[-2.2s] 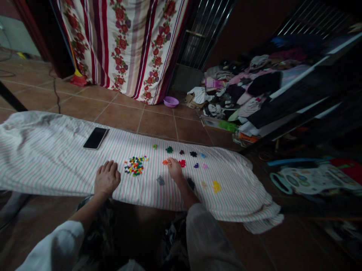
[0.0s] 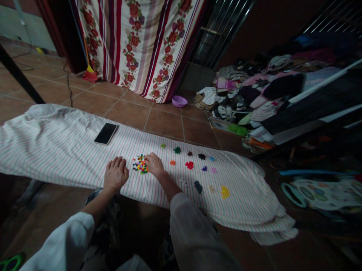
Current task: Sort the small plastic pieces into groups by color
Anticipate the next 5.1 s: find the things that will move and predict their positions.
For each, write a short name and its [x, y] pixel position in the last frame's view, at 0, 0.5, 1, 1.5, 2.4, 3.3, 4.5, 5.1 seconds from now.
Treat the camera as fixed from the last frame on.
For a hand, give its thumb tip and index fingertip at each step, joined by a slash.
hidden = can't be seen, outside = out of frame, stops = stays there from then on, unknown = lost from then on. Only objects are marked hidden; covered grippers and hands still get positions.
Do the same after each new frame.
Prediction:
small orange plastic piece: hidden [146, 158] [169, 156] [170, 158] [172, 161] hidden hidden hidden
small white plastic piece: hidden hidden hidden hidden hidden [154, 155] [170, 160] [184, 174]
right hand: [146, 161]/[143, 161] [147, 160]/[146, 161] [168, 159]/[166, 158] unknown

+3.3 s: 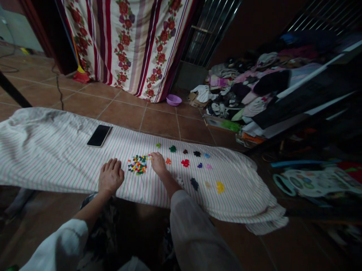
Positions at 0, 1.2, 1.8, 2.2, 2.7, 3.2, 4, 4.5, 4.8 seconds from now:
small white plastic piece: [149, 155] [166, 159] [180, 172] [178, 176] [177, 176] hidden hidden hidden hidden
right hand: [154, 158]/[149, 157] [168, 162]/[164, 160] [183, 177]/[178, 173] [182, 180]/[177, 176] [179, 180]/[176, 177] [180, 178]/[177, 174] [150, 168]/[145, 166] [140, 161]/[136, 162] [138, 162]/[135, 162]

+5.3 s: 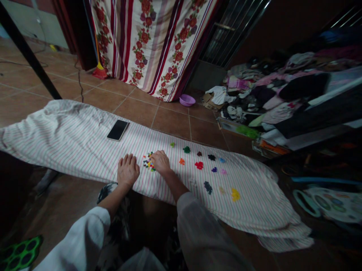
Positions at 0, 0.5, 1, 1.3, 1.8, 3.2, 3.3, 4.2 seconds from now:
small dark gray plastic piece: hidden hidden hidden hidden [173, 163] [210, 194] [209, 194] hidden
right hand: [151, 158]/[150, 159] [150, 159]/[149, 160] [148, 160]/[149, 159] [151, 158]/[151, 158] [173, 165]/[171, 166] [211, 196]/[209, 195] [211, 197]/[209, 195] [181, 181]/[177, 180]

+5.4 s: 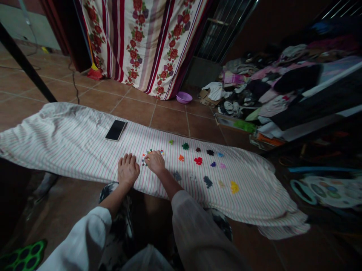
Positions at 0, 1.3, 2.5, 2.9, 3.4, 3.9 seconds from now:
small dark gray plastic piece: hidden [156, 161] [209, 177] [208, 177] [209, 178] hidden
right hand: [146, 159]/[145, 159] [158, 163]/[154, 161] [213, 180]/[207, 176] [213, 182]/[208, 176] [213, 183]/[208, 177] [207, 176]/[201, 171]

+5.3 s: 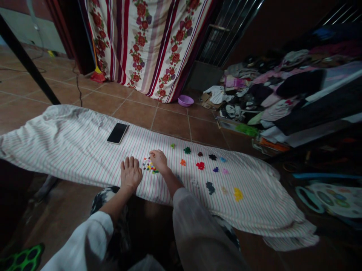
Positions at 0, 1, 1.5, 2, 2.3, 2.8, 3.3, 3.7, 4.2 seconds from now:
small light gray plastic piece: [150, 154] [183, 171] [181, 176] [179, 177] [179, 177] hidden hidden hidden hidden
right hand: [152, 155]/[149, 155] [185, 175]/[181, 172] [184, 181]/[178, 176] [184, 183]/[178, 176] [184, 183]/[178, 176] [172, 179]/[166, 174] [153, 175]/[149, 170] [145, 166]/[143, 165] [146, 162]/[144, 162]

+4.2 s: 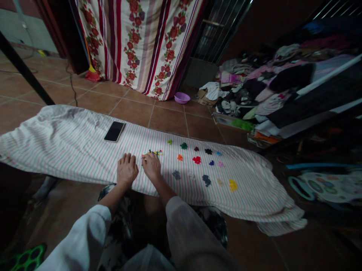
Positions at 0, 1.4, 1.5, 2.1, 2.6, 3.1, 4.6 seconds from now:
small dark gray plastic piece: [143, 157] [196, 173] [202, 175] [209, 178] [209, 179] [208, 180] hidden
right hand: [143, 158]/[141, 158] [198, 176]/[196, 172] [205, 179]/[202, 175] [212, 181]/[209, 178] [209, 183]/[208, 178] [208, 186]/[207, 180] [202, 180]/[201, 175]

